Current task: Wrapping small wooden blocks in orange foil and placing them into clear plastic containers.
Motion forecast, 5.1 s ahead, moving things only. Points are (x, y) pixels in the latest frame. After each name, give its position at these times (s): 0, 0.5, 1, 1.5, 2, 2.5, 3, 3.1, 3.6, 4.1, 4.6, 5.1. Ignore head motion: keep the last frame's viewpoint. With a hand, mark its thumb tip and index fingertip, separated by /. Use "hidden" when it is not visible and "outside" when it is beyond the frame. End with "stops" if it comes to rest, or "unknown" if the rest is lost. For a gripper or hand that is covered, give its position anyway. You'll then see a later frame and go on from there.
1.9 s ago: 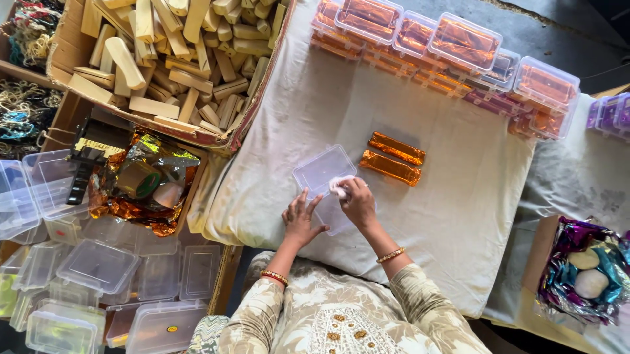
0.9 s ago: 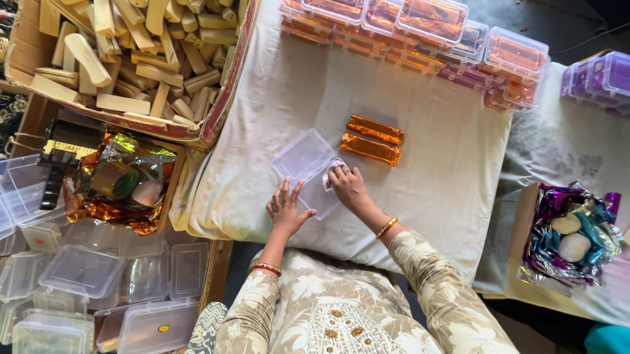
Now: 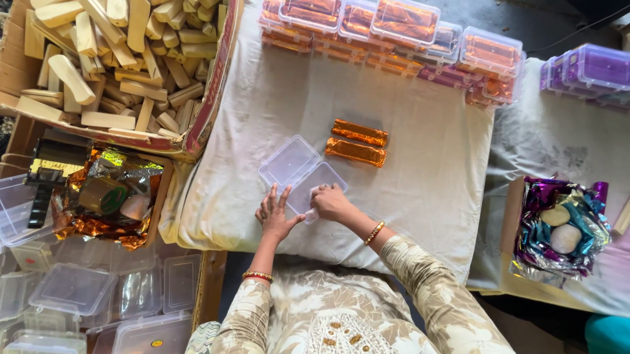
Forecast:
clear plastic hinged container: (307, 180) (307, 180) (307, 180) (307, 180) (313, 192) (311, 194) (308, 206) (309, 206) (311, 206) (328, 210) (331, 209) (340, 210)
pale pink wiping cloth: (314, 205) (311, 180) (294, 204) (319, 189) (366, 182) (343, 180) (351, 194) (336, 184) (305, 185) (350, 200) (351, 205) (371, 186)
left hand: (306, 221)/(290, 187) (303, 220)/(288, 188) (301, 224)/(288, 189) (300, 220)/(280, 187) (281, 204)/(284, 190) (309, 217)/(284, 191) (303, 216)/(284, 180) (303, 217)/(284, 180) (302, 218)/(278, 180) (308, 214)/(299, 190) (311, 216)/(308, 195) (337, 211)/(325, 185)
right hand: (314, 208)/(313, 205) (314, 189)/(309, 184) (299, 207)/(294, 199) (326, 197)/(321, 192) (362, 189)/(365, 182) (345, 187)/(347, 179) (350, 199)/(351, 191) (340, 189)/(341, 179) (312, 191)/(304, 180) (353, 207)/(351, 194) (346, 217)/(336, 202) (369, 191)/(366, 185)

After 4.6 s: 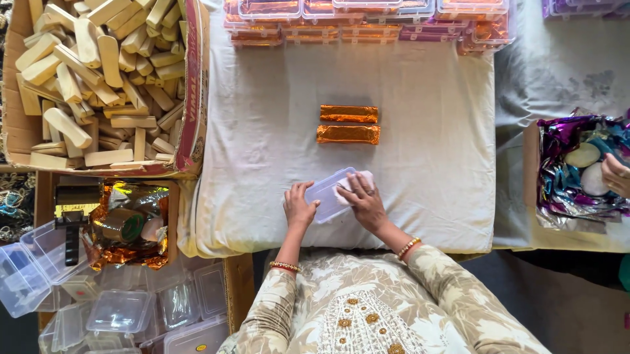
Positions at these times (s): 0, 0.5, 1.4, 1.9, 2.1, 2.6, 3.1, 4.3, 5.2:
clear plastic hinged container: (332, 195) (340, 194) (318, 164) (308, 160) (331, 160) (347, 195) (306, 173) (328, 176) (339, 177)
pale pink wiping cloth: (354, 186) (374, 161) (353, 167) (347, 177) (376, 152) (372, 166) (346, 170) (340, 205) (343, 203)
left hand: (319, 204)/(312, 183) (340, 195)/(325, 171) (316, 168)/(283, 154) (308, 168)/(291, 161) (343, 191)/(333, 167) (342, 193)/(332, 168) (290, 175)/(270, 161) (296, 189)/(327, 161) (317, 199)/(327, 161)
right hand: (352, 199)/(338, 186) (373, 167)/(369, 162) (354, 175)/(349, 166) (336, 190)/(345, 175) (360, 161)/(369, 148) (359, 177)/(363, 160) (345, 179)/(341, 177) (338, 214)/(334, 200) (346, 213)/(334, 198)

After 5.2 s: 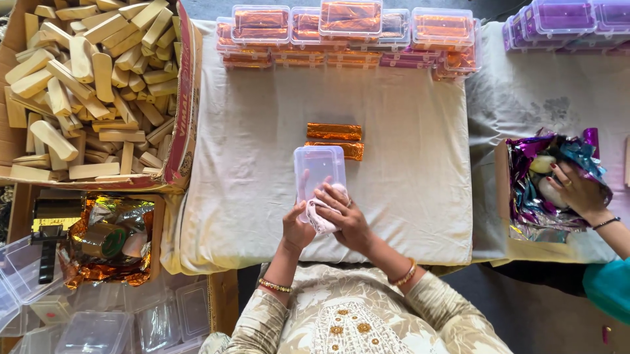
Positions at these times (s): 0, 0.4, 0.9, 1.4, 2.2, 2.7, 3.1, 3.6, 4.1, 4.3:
clear plastic hinged container: (321, 184) (339, 193) (336, 194) (308, 177) (306, 174) (336, 188) (336, 185) (321, 184) (323, 197) (325, 198)
pale pink wiping cloth: (326, 209) (333, 156) (351, 149) (342, 177) (351, 185) (371, 158) (368, 172) (372, 185) (348, 191) (324, 200)
left hand: (300, 204)/(310, 170) (341, 222)/(333, 187) (332, 211)/(325, 186) (298, 189)/(295, 176) (312, 191)/(302, 181) (320, 198)/(317, 169) (329, 193)/(313, 174) (315, 201)/(311, 186) (321, 219)/(297, 188) (318, 218)/(295, 186)
right hand: (330, 219)/(318, 204) (335, 170)/(321, 155) (349, 159)/(345, 152) (341, 185)/(341, 171) (336, 197)/(344, 182) (367, 176)/(366, 158) (368, 178)/(364, 172) (371, 189)/(367, 187) (355, 203)/(350, 186) (321, 214)/(308, 200)

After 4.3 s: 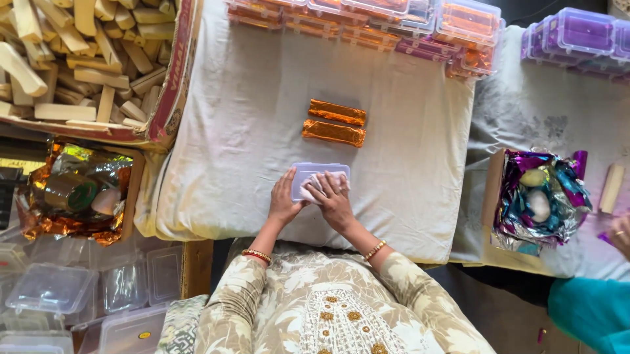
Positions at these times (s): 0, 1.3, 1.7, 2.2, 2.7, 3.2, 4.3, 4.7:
pale pink wiping cloth: (323, 186) (312, 160) (391, 169) (401, 169) stops
left hand: (310, 202)/(292, 167) (310, 203)/(289, 165) (310, 204)/(295, 167) (308, 202)/(293, 171) (308, 210)/(299, 166) (305, 207)/(304, 169) (285, 196)/(292, 184) (287, 199)/(292, 188)
right hand: (316, 199)/(306, 183) (310, 168)/(309, 154) (388, 174)/(395, 159) (343, 208)/(350, 181) (342, 205)/(348, 175) (342, 201)/(357, 188) (357, 154)/(361, 142) (334, 142)/(333, 122)

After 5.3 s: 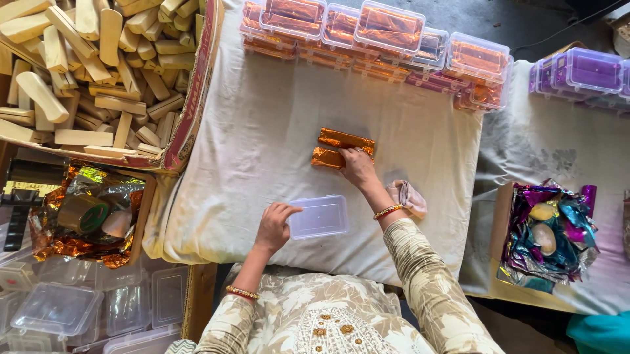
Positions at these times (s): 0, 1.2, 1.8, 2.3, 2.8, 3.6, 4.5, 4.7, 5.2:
clear plastic hinged container: (317, 216) (317, 216) (317, 216) (317, 216) (317, 216) (317, 216) (323, 206) (319, 188) (324, 176)
orange foil-wrapped block: (341, 159) (339, 160) (367, 176) (348, 189) (339, 198) (329, 205) (356, 200) (350, 183) (354, 163)
left hand: (282, 223)/(299, 210) (273, 227)/(266, 211) (311, 218)/(314, 209) (330, 195)/(341, 186) (315, 197)/(332, 192) (306, 200)/(324, 193) (303, 214)/(296, 204) (304, 204)/(296, 184) (298, 184)/(303, 171)
right hand: (341, 170)/(340, 150) (341, 170)/(342, 152) (365, 182)/(373, 164) (344, 201)/(354, 183) (337, 212)/(346, 190) (332, 217)/(336, 195) (353, 207)/(356, 191) (347, 188)/(350, 174) (351, 177)/(360, 159)

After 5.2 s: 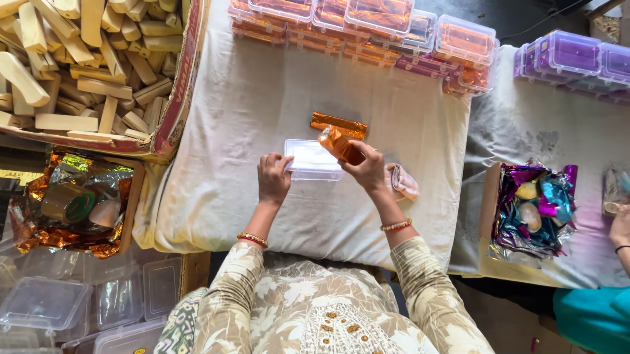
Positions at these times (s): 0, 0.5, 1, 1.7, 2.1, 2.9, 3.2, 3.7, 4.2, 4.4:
orange foil-wrapped block: (343, 148) (312, 166) (312, 168) stops
orange foil-wrapped block: (340, 125) (340, 125) (340, 125) (340, 125) (340, 125) (340, 125) (340, 125) (340, 120) (347, 110) (343, 113)
left hand: (287, 171)/(292, 157) (297, 146)/(294, 143) (292, 151)/(295, 142) (313, 192)/(315, 173) (307, 175)/(310, 165) (308, 185)/(308, 168) (308, 184)/(307, 167) (278, 194)/(283, 182) (330, 132)/(324, 129) (332, 127)/(337, 126)
right hand: (340, 161)/(348, 143) (318, 173)/(315, 157) (314, 177)/(313, 158) (314, 177)/(316, 161) (311, 179)/(315, 161) (329, 187)/(327, 167) (354, 179)/(348, 171) (343, 135)/(341, 121) (348, 127)/(345, 118) (346, 127)/(344, 118)

